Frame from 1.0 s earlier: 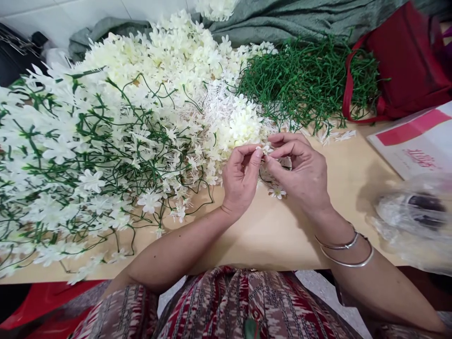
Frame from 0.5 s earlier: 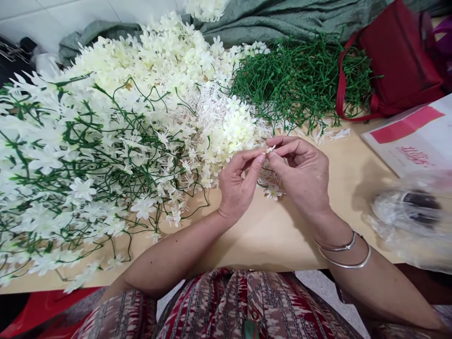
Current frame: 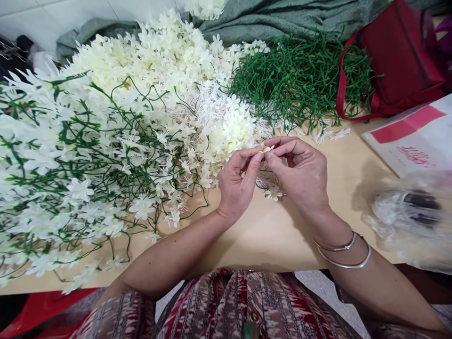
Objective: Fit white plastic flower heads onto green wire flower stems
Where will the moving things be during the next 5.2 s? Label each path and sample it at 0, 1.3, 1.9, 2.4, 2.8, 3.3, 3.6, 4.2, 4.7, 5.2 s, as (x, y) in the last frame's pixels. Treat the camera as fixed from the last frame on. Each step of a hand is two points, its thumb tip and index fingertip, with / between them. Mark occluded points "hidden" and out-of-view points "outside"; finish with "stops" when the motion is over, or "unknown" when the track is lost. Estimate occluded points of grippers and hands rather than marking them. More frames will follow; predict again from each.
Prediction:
white plastic flower head: (267, 150) (292, 137) (256, 200) (257, 199) (257, 200) (260, 198) (259, 200) (258, 201) (254, 203) (260, 199)
left hand: (263, 155)/(263, 154) (273, 169)/(276, 168) (243, 200)/(243, 197) (249, 200)/(251, 201) (251, 202)/(250, 200) (251, 201)/(250, 200) (252, 202)/(251, 201) (251, 201)/(251, 202) (253, 205)/(247, 207) (253, 205)/(252, 201)
right hand: (263, 154)/(270, 159) (291, 136)/(297, 139) (255, 198)/(257, 196) (255, 196)/(258, 196) (256, 199)/(259, 197) (258, 198)/(260, 197) (257, 199)/(260, 198) (256, 202)/(261, 198) (254, 202)/(258, 204) (256, 198)/(261, 197)

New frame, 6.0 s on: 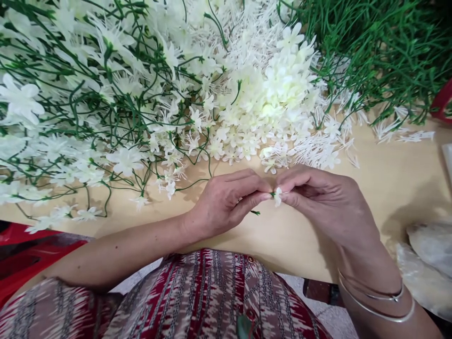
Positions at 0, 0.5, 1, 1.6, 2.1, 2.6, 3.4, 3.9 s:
white plastic flower head: (278, 196) (272, 176) (281, 191) (286, 190) (285, 212) (279, 244) stops
forked green wire stem: (258, 203) (258, 201) (263, 201) (265, 202) (270, 205) (259, 215) stops
white plastic flower head: hidden (315, 193) (315, 193) (315, 193) (300, 170) (303, 180) (267, 182) (265, 183)
thin white plastic stamen: hidden hidden hidden hidden hidden hidden (295, 173) (306, 172)
left hand: (272, 199)/(271, 199) (263, 183)/(258, 189) (271, 194)/(271, 196) (271, 194)/(268, 199) (267, 202)/(278, 200) (270, 205)/(288, 190) (263, 183)/(268, 176) (272, 184)/(259, 180)
right hand: (274, 193)/(282, 197) (368, 167)/(354, 167) (280, 190)/(285, 186) (356, 182)/(344, 180) (315, 173)/(309, 180) (307, 180)/(327, 179) (291, 177)/(296, 175) (303, 180)/(302, 174)

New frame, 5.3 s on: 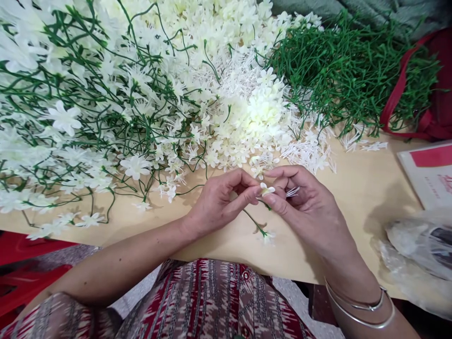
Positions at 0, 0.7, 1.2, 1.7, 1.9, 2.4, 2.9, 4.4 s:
white plastic flower head: (266, 190) (262, 191) (268, 187) (255, 179) (255, 179) (254, 174) (261, 180) (262, 178)
thin white plastic stamen: (292, 192) (306, 189) (317, 187) (301, 180) (295, 177) (278, 181) (267, 183) (271, 182)
left hand: (264, 190)/(256, 194) (271, 193)/(260, 200) (262, 187)/(257, 197) (257, 185)/(244, 184) (256, 182)/(249, 176) (255, 180)/(251, 174) (259, 186)/(259, 182) (256, 181)/(256, 176)
right hand: (261, 193)/(265, 185) (261, 197)/(257, 190) (290, 180)/(287, 184) unknown

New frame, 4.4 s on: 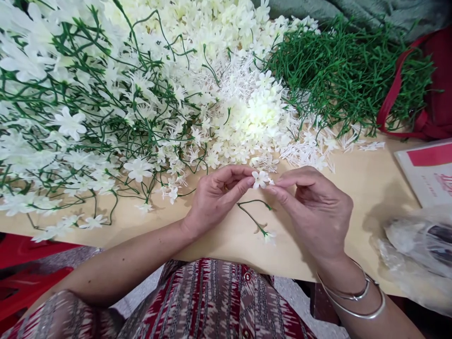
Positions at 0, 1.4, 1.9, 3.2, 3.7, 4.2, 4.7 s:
white plastic flower head: (269, 236) (269, 236) (269, 236) (279, 228) (273, 228) (275, 215) (276, 217)
forked green wire stem: (249, 209) (249, 209) (249, 209) (256, 214) (248, 204) (250, 204) (250, 208)
white plastic flower head: (261, 179) (267, 187) (267, 188) (292, 180) (280, 187) (270, 191) (263, 190)
thin white plastic stamen: (270, 183) (270, 184) (271, 184) (298, 178) (285, 181) hidden hidden
left hand: (256, 182)/(256, 177) (267, 196)/(265, 186) (266, 190)/(266, 186) (266, 199)/(264, 200) (263, 191)/(262, 186) (263, 189)/(263, 190) (262, 191)/(260, 193)
right hand: (267, 187)/(275, 188) (263, 193)/(267, 196) (266, 194)/(268, 181) (285, 183)/(296, 184) (274, 185)/(274, 186) (267, 190)/(269, 192) (259, 191)/(265, 194)

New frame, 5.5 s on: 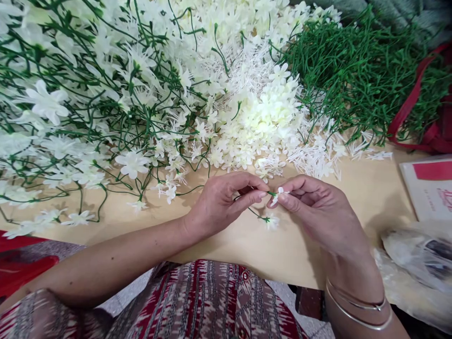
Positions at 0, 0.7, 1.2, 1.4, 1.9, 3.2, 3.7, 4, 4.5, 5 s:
white plastic flower head: (272, 221) (271, 227) (269, 217) (269, 221) (277, 234) (269, 187) hidden hidden hidden hidden
forked green wire stem: (254, 206) (255, 209) (254, 206) (253, 208) (256, 214) (236, 183) hidden hidden hidden hidden
white plastic flower head: (277, 196) (277, 196) (273, 192) (273, 193) (279, 196) (243, 157) hidden hidden hidden hidden
white plastic flower head: hidden hidden hidden hidden hidden hidden (272, 174) (269, 164) (266, 171) (288, 155)
left hand: (268, 195)/(269, 196) (273, 195)/(270, 202) (269, 192)/(268, 196) (270, 194)/(267, 199) (270, 197)/(267, 200) (240, 171)/(240, 169) (249, 168)/(261, 156) (255, 162)/(257, 157) (265, 172)/(267, 156) (275, 161)/(270, 153)
right hand: (274, 197)/(278, 197) (270, 200)/(274, 198) (267, 196)/(272, 195) (269, 195)/(273, 193) (277, 197)/(277, 190) (369, 240)/(354, 258) unknown

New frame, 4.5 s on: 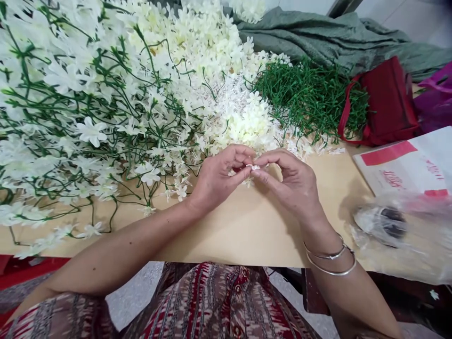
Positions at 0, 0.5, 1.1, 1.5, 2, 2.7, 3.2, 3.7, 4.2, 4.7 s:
white plastic flower head: (254, 169) (268, 154) (255, 156) (268, 207) (256, 167) (258, 166) (263, 157) (267, 165) (293, 148) (332, 136)
thin white plastic stamen: hidden hidden hidden (267, 165) (287, 172) (264, 162) (267, 156) (272, 164) (291, 163) (334, 136)
left hand: (253, 169)/(253, 158) (259, 159)/(255, 155) (257, 160)/(254, 152) (264, 208)/(268, 211) (255, 169)/(253, 167) (258, 166)/(259, 166) (260, 166)/(263, 164) (266, 177)/(269, 168) (261, 175)/(264, 161) (267, 176)/(275, 168)
right hand: (252, 172)/(256, 165) (275, 156)/(274, 158) (276, 161)/(276, 162) (270, 166)/(268, 172) (280, 159)/(283, 157) (265, 167)/(263, 168) (264, 168)/(262, 165) (266, 166)/(267, 162) (297, 147)/(303, 149) (322, 138)/(332, 143)

